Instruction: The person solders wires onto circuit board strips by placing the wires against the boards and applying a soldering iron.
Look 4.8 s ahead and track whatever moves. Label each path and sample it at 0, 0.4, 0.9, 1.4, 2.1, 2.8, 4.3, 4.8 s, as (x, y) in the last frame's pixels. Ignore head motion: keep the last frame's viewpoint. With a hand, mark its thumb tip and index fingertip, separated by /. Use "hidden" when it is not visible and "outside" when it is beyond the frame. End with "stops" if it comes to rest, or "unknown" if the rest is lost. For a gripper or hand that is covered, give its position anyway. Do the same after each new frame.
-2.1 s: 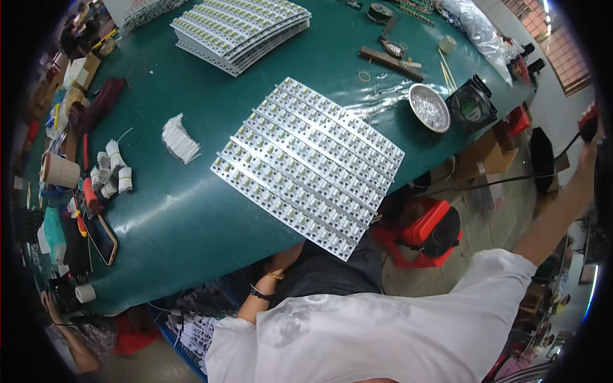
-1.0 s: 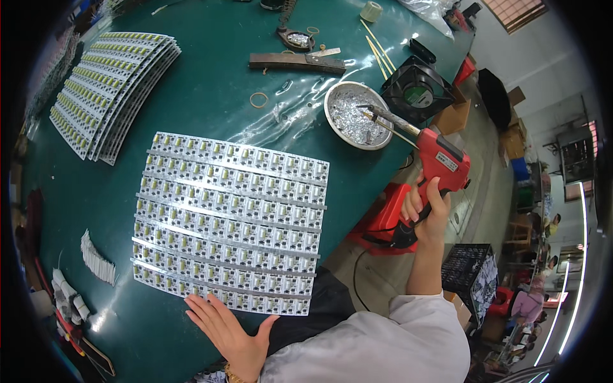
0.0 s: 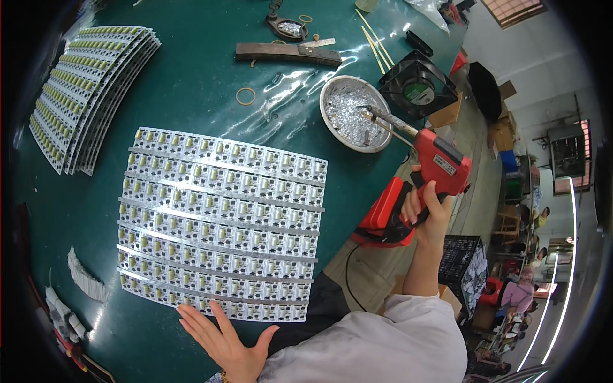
red soldering gun: (439, 158) (440, 158) (440, 156) (445, 168) (458, 181) (434, 172) (415, 266) (384, 263)
white circuit board panel: (220, 222) (220, 222) (220, 222) (220, 222) (220, 222) (216, 223) (207, 231) (217, 222)
left hand: (275, 326)/(209, 299) (275, 326)/(210, 299) (275, 326)/(210, 299) (276, 326)/(211, 299) (277, 325)/(212, 299) (276, 327)/(211, 302) (126, 308)/(114, 285) (130, 297)/(126, 276)
right hand: (435, 176)/(414, 166) (435, 176)/(417, 167) (432, 175)/(421, 164) (430, 190)/(427, 182) (440, 206)/(431, 181) (451, 187)/(416, 189) (370, 297)/(374, 249) (346, 278)/(356, 249)

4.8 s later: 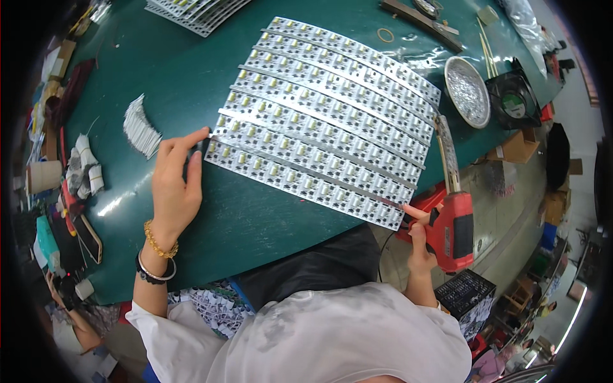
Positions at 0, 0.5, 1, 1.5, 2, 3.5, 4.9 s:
red soldering gun: (454, 220) (456, 213) (473, 240) (404, 222) (368, 207) (346, 196) (347, 200)
left hand: (191, 156)/(202, 133) (195, 154)/(203, 132) (141, 154)/(136, 144) (148, 146)/(142, 147) (199, 171)/(196, 177) unknown
right hand: (415, 223)/(435, 198) (419, 215)/(428, 201) (418, 241)/(440, 207) (351, 249)/(370, 197) (336, 257)/(338, 199) (336, 255)/(325, 220) (331, 260)/(324, 208)

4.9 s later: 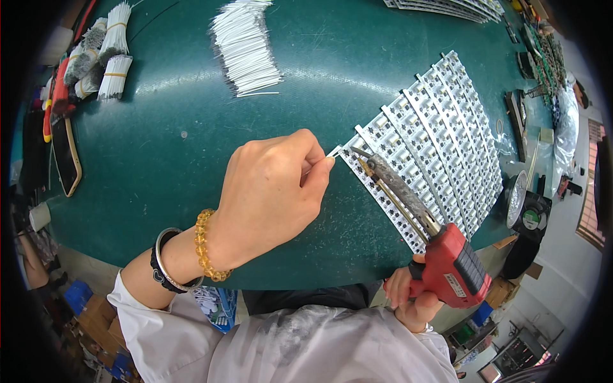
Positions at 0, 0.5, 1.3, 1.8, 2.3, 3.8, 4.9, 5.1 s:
red soldering gun: (450, 260) (457, 265) (440, 265) (434, 267) (438, 264) (443, 275) stops
small bunch of white wires: (331, 154) (338, 165) (325, 166) (323, 167) hidden (338, 170) (340, 169) (344, 171)
right hand: (431, 305)/(409, 249) (443, 306)/(422, 249) (427, 309)/(406, 260) (422, 309)/(406, 262) (420, 309)/(410, 253) (423, 318)/(413, 259) (420, 314)/(403, 260) (419, 315)/(405, 257)

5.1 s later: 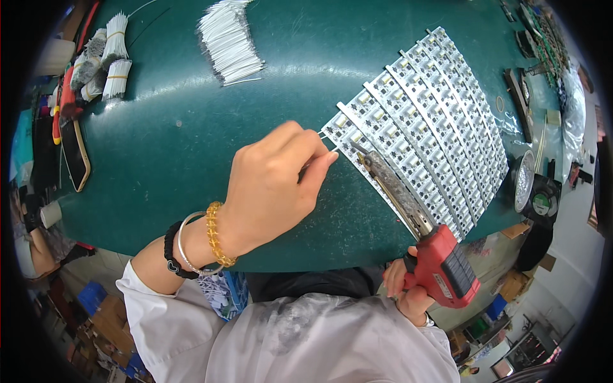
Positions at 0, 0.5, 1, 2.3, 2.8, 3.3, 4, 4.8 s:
red soldering gun: (443, 260) (445, 263) (437, 261) (440, 269) (432, 266) (438, 267) (455, 260) (456, 228)
small bunch of white wires: (332, 150) (335, 156) (334, 153) (346, 167) (345, 166) (344, 164) (326, 152) (326, 152)
left hand: (326, 156)/(317, 160) (325, 160)/(320, 159) (326, 160)/(318, 159) (335, 170)/(326, 171) (335, 169)/(325, 169) (334, 168)/(324, 168) (233, 78)/(227, 79) (258, 70)/(251, 67)
right hand: (420, 302)/(406, 242) (422, 306)/(411, 243) (418, 305)/(402, 251) (418, 310)/(407, 253) (416, 273)/(396, 261) (417, 306)/(407, 248) (437, 291)/(430, 238) (381, 213)/(345, 160)

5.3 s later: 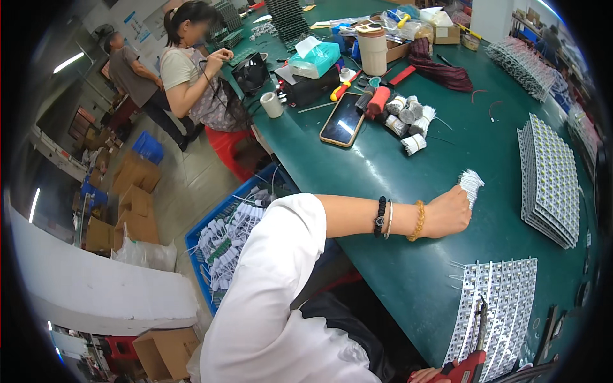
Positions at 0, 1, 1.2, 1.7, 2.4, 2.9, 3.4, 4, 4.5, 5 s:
red soldering gun: (467, 367) outside outside outside outside outside outside outside outside outside
small bunch of white wires: hidden (451, 282) (448, 288) (448, 289) (449, 288) (460, 296) (450, 295) (451, 296) stops
left hand: (452, 219)/(450, 215) (450, 283)/(449, 277) (446, 289)/(444, 285) (445, 290)/(443, 287) (446, 289)/(445, 287) (452, 295)/(453, 291) (449, 296)/(444, 292) (448, 298)/(444, 294) (450, 294)/(450, 291) (447, 302)/(445, 298)
right hand: (454, 340)/(454, 313) outside/(431, 370) outside/(428, 370) outside/(419, 370) outside/(425, 369) outside/(425, 376) outside/(419, 377) outside/(414, 377) outside/(423, 375) outside/(415, 381)

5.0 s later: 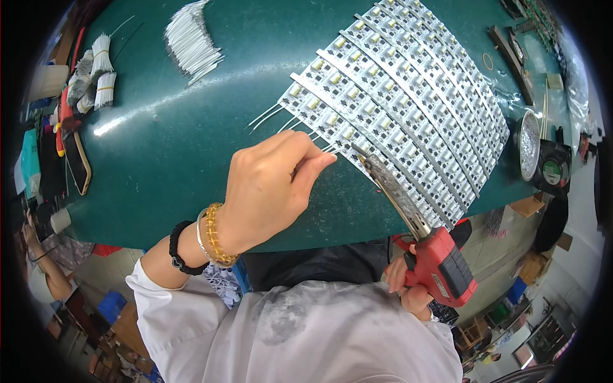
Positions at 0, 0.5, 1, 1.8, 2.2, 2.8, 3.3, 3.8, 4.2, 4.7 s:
small bunch of white wires: (329, 151) (332, 146) (335, 153) (340, 163) (339, 163) (341, 168) (347, 164) (348, 164) (347, 163) (357, 174)
right hand: (414, 305)/(407, 242) (401, 288)/(402, 268) (404, 276)/(402, 260) (411, 306)/(407, 250) (417, 297)/(407, 250) (418, 304)/(415, 245) (411, 296)/(404, 274) (393, 291)/(394, 270) (411, 310)/(406, 248) (411, 309)/(409, 257)

